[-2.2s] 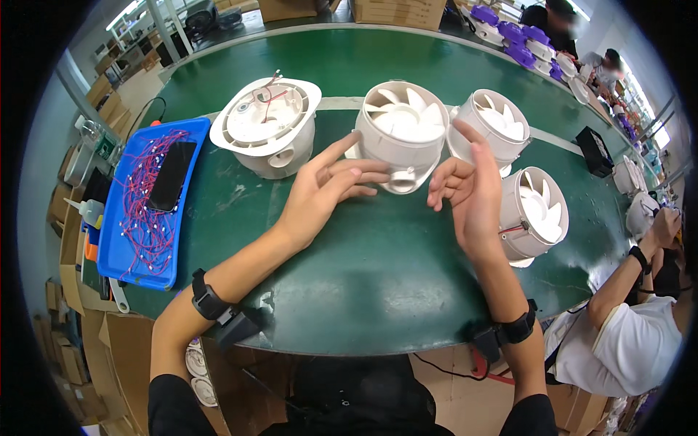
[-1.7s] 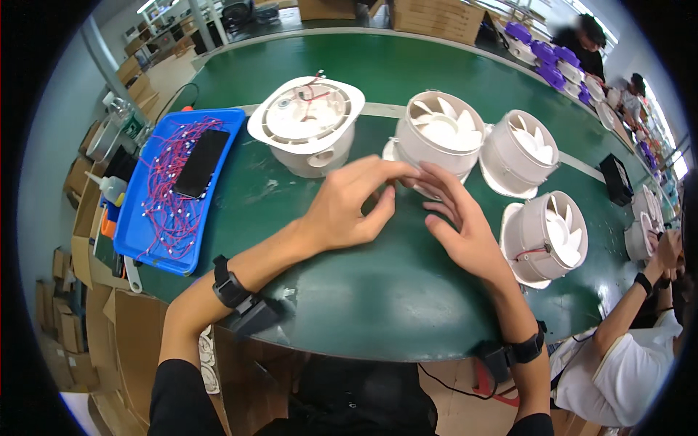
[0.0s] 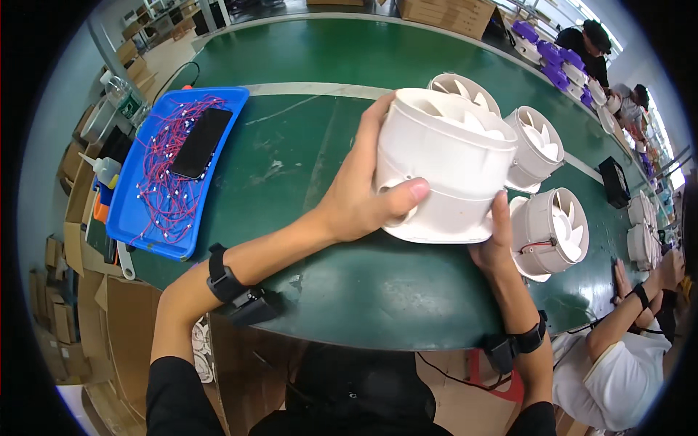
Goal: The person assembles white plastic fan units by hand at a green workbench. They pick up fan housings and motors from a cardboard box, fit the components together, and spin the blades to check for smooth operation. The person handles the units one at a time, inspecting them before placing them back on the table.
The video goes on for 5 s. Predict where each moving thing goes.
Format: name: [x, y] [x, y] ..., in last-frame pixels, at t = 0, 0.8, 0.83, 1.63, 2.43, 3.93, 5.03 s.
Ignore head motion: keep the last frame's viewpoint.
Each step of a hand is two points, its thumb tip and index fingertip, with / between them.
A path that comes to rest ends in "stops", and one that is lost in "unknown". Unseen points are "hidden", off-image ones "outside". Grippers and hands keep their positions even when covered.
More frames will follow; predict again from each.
white plastic fan unit: [443, 167] [414, 180] [413, 179] [415, 174] [413, 173] [404, 174] [404, 195]
left hand: [422, 180]/[400, 97] [420, 231]/[371, 116] [419, 229]/[372, 118] [403, 214]/[385, 124] [404, 216]/[376, 120] [410, 219]/[358, 120] [364, 179]/[374, 127]
right hand: [505, 188]/[467, 158] [459, 192]/[458, 153] [458, 192]/[457, 153] [458, 186]/[463, 148] [452, 187]/[461, 148] [432, 209]/[453, 153] [456, 221]/[447, 159]

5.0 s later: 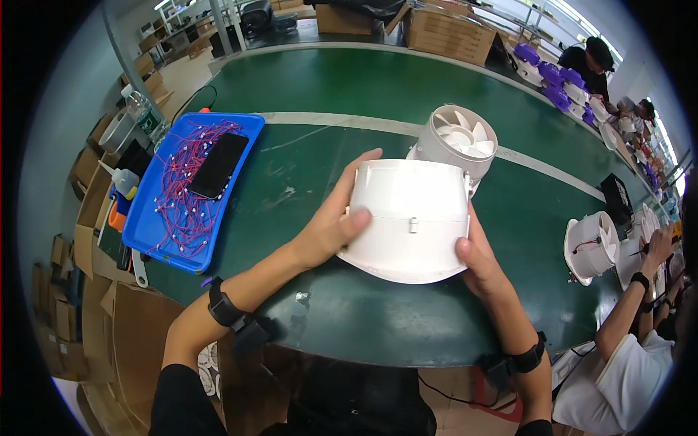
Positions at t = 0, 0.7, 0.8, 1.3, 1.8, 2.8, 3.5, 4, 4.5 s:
white plastic fan unit: [409, 219] [412, 217] [413, 217] [415, 213] [412, 222] [408, 171] [417, 214] [415, 217] [410, 219]
left hand: [370, 203]/[380, 156] [377, 224]/[379, 161] [376, 212]/[378, 159] [398, 243]/[369, 150] [403, 274]/[375, 156] [345, 164]/[369, 160] [395, 237]/[383, 161] [390, 226]/[386, 164] [398, 250]/[370, 158]
right hand: [456, 241]/[449, 184] [470, 232]/[445, 186] [471, 228]/[447, 187] [434, 244]/[466, 170] [418, 257]/[466, 167] [488, 202]/[432, 187] [453, 228]/[468, 165] [447, 233]/[466, 165] [437, 237]/[459, 167]

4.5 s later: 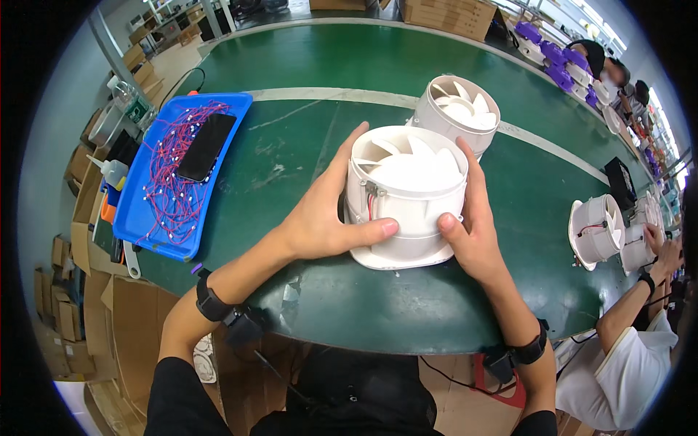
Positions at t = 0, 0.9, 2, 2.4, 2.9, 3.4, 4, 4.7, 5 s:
white plastic fan unit: [407, 196] [410, 197] [410, 197] [409, 185] [411, 182] [404, 203] [406, 212] [408, 191] [403, 191]
left hand: [394, 230]/[363, 131] [383, 231]/[371, 127] [398, 247]/[367, 130] [378, 184]/[361, 129] [371, 169]/[354, 113] [389, 249]/[359, 121] [365, 248]/[365, 125] [368, 185]/[370, 135] [358, 184]/[367, 141]
right hand: [437, 216]/[460, 141] [446, 209]/[461, 142] [446, 210]/[462, 143] [466, 181]/[461, 151] [478, 178]/[460, 150] [457, 199]/[464, 149] [453, 213]/[470, 151] [461, 206]/[482, 143] [462, 199]/[473, 140]

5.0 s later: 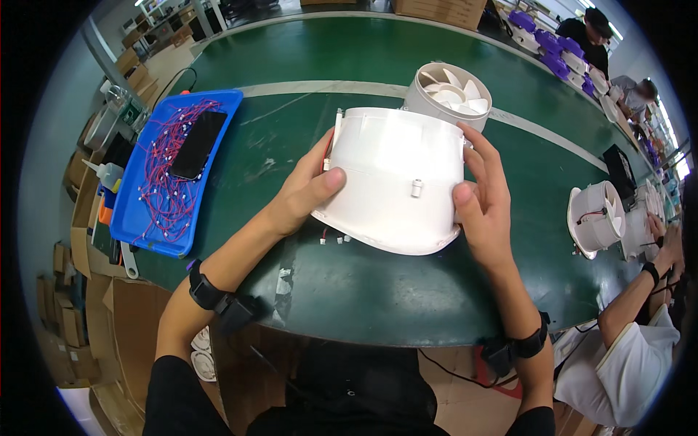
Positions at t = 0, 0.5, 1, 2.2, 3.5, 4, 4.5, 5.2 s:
white plastic fan unit: [448, 94] [448, 94] [448, 94] [448, 94] [448, 94] [450, 111] [492, 137] [500, 132]
white plastic fan unit: [393, 180] [395, 156] [378, 166] [380, 168] [417, 209] [401, 222] [502, 228] [528, 222]
left hand: [344, 173]/[356, 131] [347, 137]/[338, 104] [357, 170]/[329, 105] [317, 133]/[358, 135] [393, 259]/[390, 140] [434, 121]/[444, 98] [414, 159]/[440, 145] [219, 383]/[218, 379]
right hand: [453, 185]/[464, 126] [452, 181]/[464, 125] [442, 209]/[436, 149] [440, 200]/[446, 130] [422, 232]/[428, 177] [406, 264]/[406, 232] [521, 253]/[527, 225] [431, 324]/[427, 294]

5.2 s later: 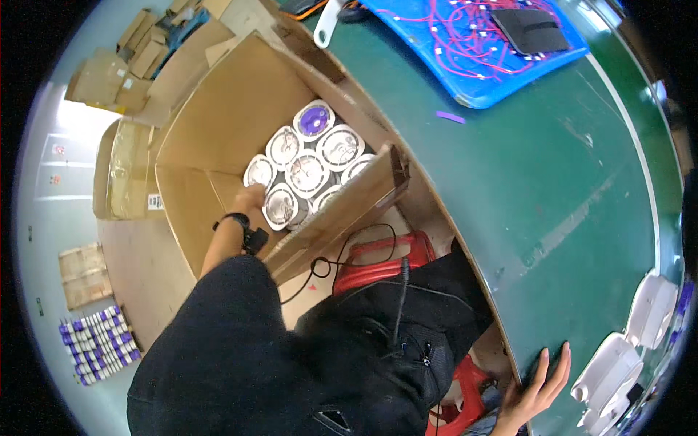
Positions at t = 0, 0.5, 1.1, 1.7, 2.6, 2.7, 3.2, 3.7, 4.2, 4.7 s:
white fan unit with yellowed blades: [326, 199] [355, 212] [344, 210] [329, 213] [206, 152] [190, 166] [567, 156] [605, 181] [626, 168] [642, 188]
white fan unit with red wires: [358, 169] [358, 169] [370, 176] [364, 181] [228, 96] [253, 31] hidden [660, 287] [670, 303] [670, 303]
left hand: [270, 194]/[272, 190] [349, 211]/[356, 200] [370, 202]/[373, 197] [344, 202]/[353, 194] [231, 123]/[236, 97] [240, 107]/[246, 63] [622, 153]/[638, 154] [651, 218]/[651, 231] [621, 238]/[651, 219] unknown
right hand: [521, 365]/[550, 351] [516, 371]/[556, 351] [527, 371]/[559, 352] [525, 366]/[555, 348] [528, 374]/[553, 348] [523, 371]/[546, 345] [508, 362]/[542, 342] [510, 370]/[545, 352] [510, 369]/[544, 350] [510, 355]/[568, 339]

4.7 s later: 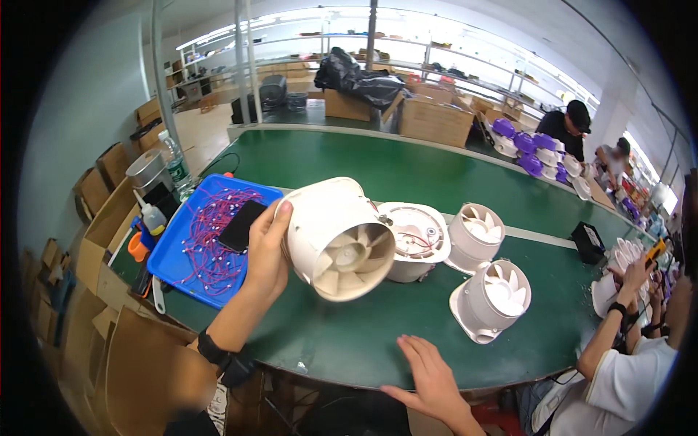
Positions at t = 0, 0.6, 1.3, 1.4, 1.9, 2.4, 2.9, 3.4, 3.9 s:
white fan unit with yellowed blades: [336, 238] [428, 324] [427, 316] [426, 316] [416, 311] [417, 314] [407, 312] stops
left hand: [287, 201]/[305, 196] [385, 301]/[389, 305] [409, 335]/[411, 260] [407, 336]/[409, 262] [402, 329]/[399, 259] [403, 329]/[400, 258] [394, 326]/[400, 259] [388, 282]/[395, 266] [419, 281]/[415, 260]
right hand: [385, 387]/[403, 340] [422, 370]/[473, 312] [445, 337]/[467, 287] [441, 337]/[468, 285] [404, 344]/[464, 278] [405, 351]/[468, 284] [393, 352]/[449, 288] stops

